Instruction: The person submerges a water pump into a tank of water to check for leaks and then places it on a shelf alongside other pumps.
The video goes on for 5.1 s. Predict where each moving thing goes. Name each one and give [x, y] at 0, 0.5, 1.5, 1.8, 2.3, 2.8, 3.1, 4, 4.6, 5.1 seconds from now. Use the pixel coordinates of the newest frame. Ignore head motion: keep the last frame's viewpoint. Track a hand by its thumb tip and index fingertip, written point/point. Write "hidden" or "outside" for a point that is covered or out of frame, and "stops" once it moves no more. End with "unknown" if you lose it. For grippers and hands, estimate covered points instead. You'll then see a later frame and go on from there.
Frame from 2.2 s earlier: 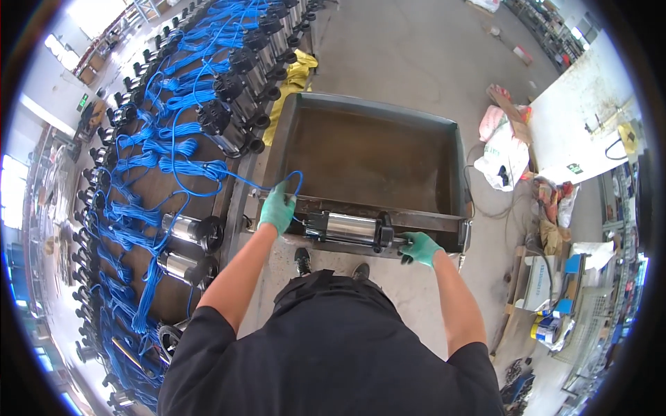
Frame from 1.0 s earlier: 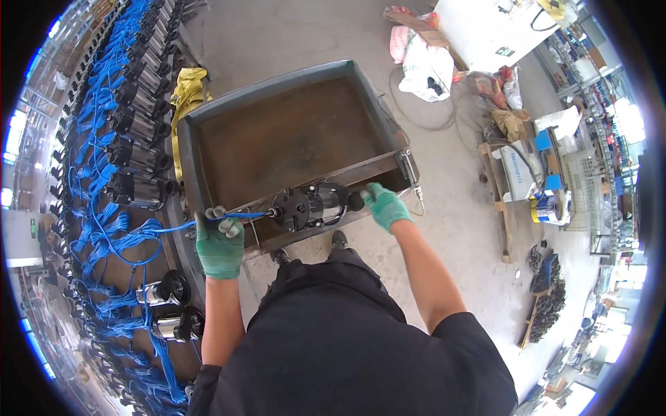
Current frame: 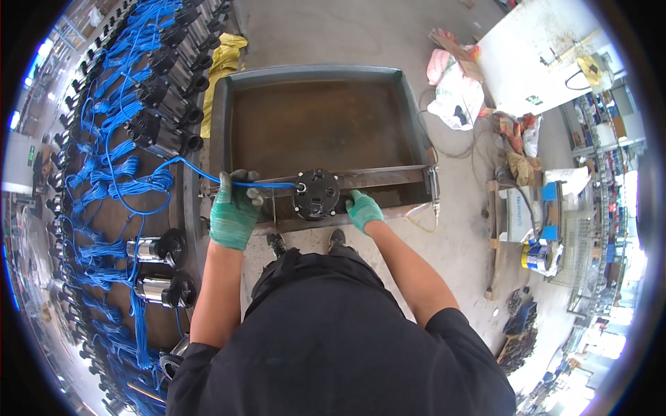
steel and black water pump with blue cable: [317, 196] [283, 205] [341, 193] [339, 194] [319, 198] [301, 209] [254, 201] [153, 207] [150, 213] [150, 213]
left hand: [218, 175]/[240, 172] [183, 203]/[199, 202] [258, 172]/[280, 177] [256, 173]/[278, 179] [186, 176]/[190, 171] [186, 181]/[185, 171] [149, 202]/[144, 192] [119, 204]/[116, 188] [249, 160]/[245, 165] [243, 163]/[238, 173]
right hand: [349, 198]/[354, 194] [329, 195]/[334, 186] [368, 201]/[367, 182] [365, 200]/[363, 186] [362, 198]/[353, 183] [344, 209]/[332, 201] [274, 203]/[269, 195] [161, 185]/[175, 188] [380, 145]/[382, 147] [371, 150]/[375, 156]

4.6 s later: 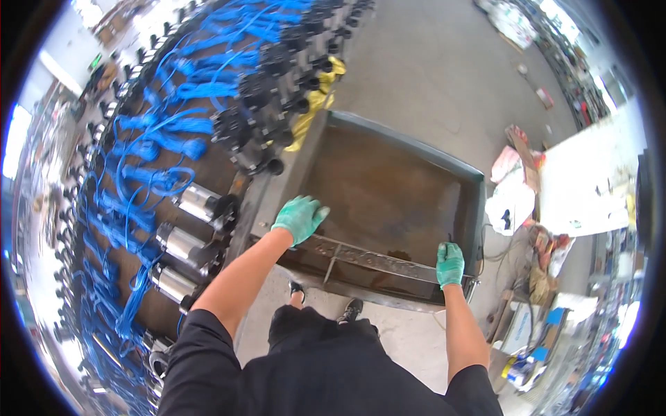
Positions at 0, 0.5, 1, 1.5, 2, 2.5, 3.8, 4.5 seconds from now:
steel and black water pump with blue cable: [248, 144] [248, 144] [248, 144] [248, 144] [248, 144] [248, 144] [233, 144] [404, 149]
rectangular metal water tank: [383, 208] [385, 212] [391, 182] [401, 149] [404, 133] [407, 130] [406, 137] [407, 131]
left hand: [326, 210]/[318, 210] [314, 204]/[303, 210] [335, 167]/[323, 174] [356, 127]/[344, 136] [365, 114]/[352, 122] [369, 110]/[358, 119] [208, 111]/[227, 118] [384, 100]/[391, 110]
right hand: [443, 244]/[443, 245] [432, 243]/[432, 249] [446, 208]/[445, 216] [459, 166]/[459, 177] [464, 150]/[463, 160] [463, 149]/[463, 159] [460, 144]/[461, 150] [435, 181]/[429, 165]

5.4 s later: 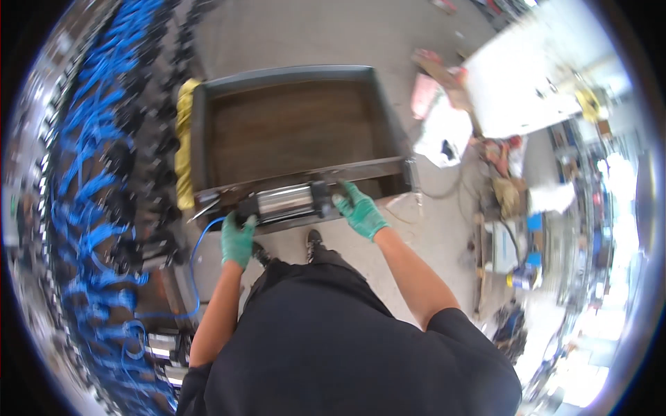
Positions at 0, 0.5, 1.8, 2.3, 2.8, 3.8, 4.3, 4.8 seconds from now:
steel and black water pump with blue cable: [283, 203] [274, 202] [276, 203] [276, 201] [266, 198] [265, 193] [265, 204] [279, 202]
left hand: [254, 218]/[238, 211] [258, 218]/[235, 205] [256, 219]/[235, 206] [258, 220]/[237, 208] [248, 215]/[226, 204] [239, 210]/[222, 197] [254, 223]/[236, 206] [263, 218]/[243, 203]
right hand: [337, 197]/[345, 182] [406, 191]/[411, 189] [339, 196]/[333, 194] [342, 190]/[337, 197] [329, 184]/[331, 200] [324, 177]/[326, 193] [332, 195]/[330, 195] [338, 188]/[337, 198]

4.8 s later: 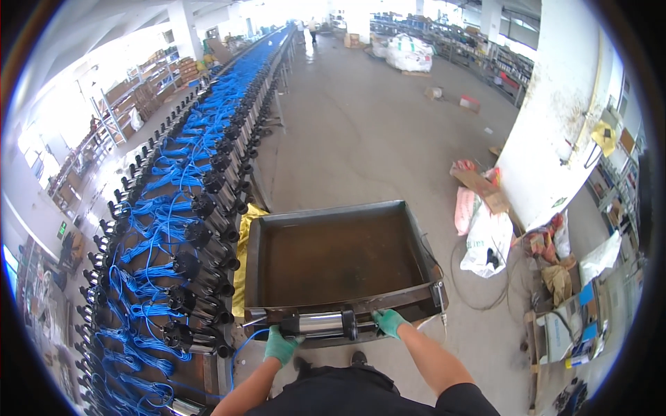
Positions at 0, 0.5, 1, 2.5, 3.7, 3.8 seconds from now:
metal pneumatic wrench with air hose: [440, 298] [440, 298] [440, 298] [434, 285] [390, 333] [391, 333]
right hand: [374, 314]/[374, 323] [372, 315]/[373, 323] [374, 322]/[373, 322] [431, 284]/[438, 281] [390, 313]/[384, 317] [390, 313]/[384, 316]

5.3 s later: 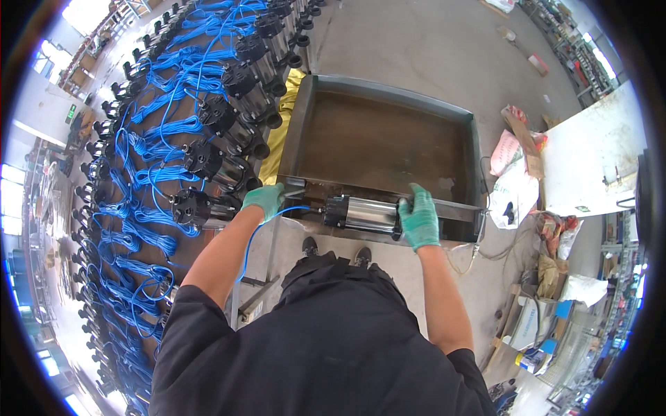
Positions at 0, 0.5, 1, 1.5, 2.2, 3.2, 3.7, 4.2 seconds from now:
slim metal socket wrench: [291, 193] [306, 209] [308, 208] [310, 207] [312, 209] [303, 205] stops
left hand: [282, 196]/[280, 190] [291, 203]/[293, 204] [299, 204]/[304, 205] [300, 206]/[307, 200] [303, 208]/[306, 197] [298, 207]/[289, 198] [296, 204]/[298, 197] [295, 209]/[287, 200]
right hand: [406, 200]/[415, 184] [407, 201]/[408, 194] [408, 202]/[409, 196] [409, 202]/[409, 197] [409, 202]/[408, 197] [399, 201]/[399, 198] stops

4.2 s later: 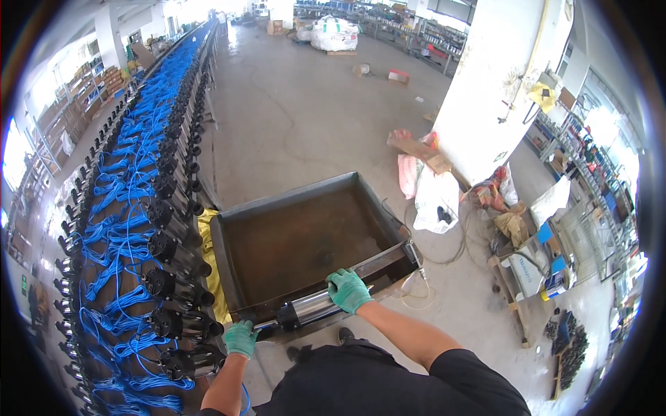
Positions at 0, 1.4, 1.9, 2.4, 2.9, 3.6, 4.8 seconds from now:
metal pneumatic wrench with air hose: [415, 255] [415, 255] [396, 268] [294, 338] [248, 350] [246, 353] [337, 329]
left hand: [260, 332]/[249, 328] [250, 337]/[235, 317] [268, 335]/[252, 318] [246, 315]/[254, 310] [231, 326]/[238, 329] [240, 324]/[245, 329] [294, 293]/[302, 295]
right hand: [331, 284]/[330, 280] [370, 268]/[373, 261] [389, 268]/[389, 269] [300, 337]/[291, 324] [328, 288]/[328, 284] [328, 290]/[329, 286] [343, 338]/[338, 323]

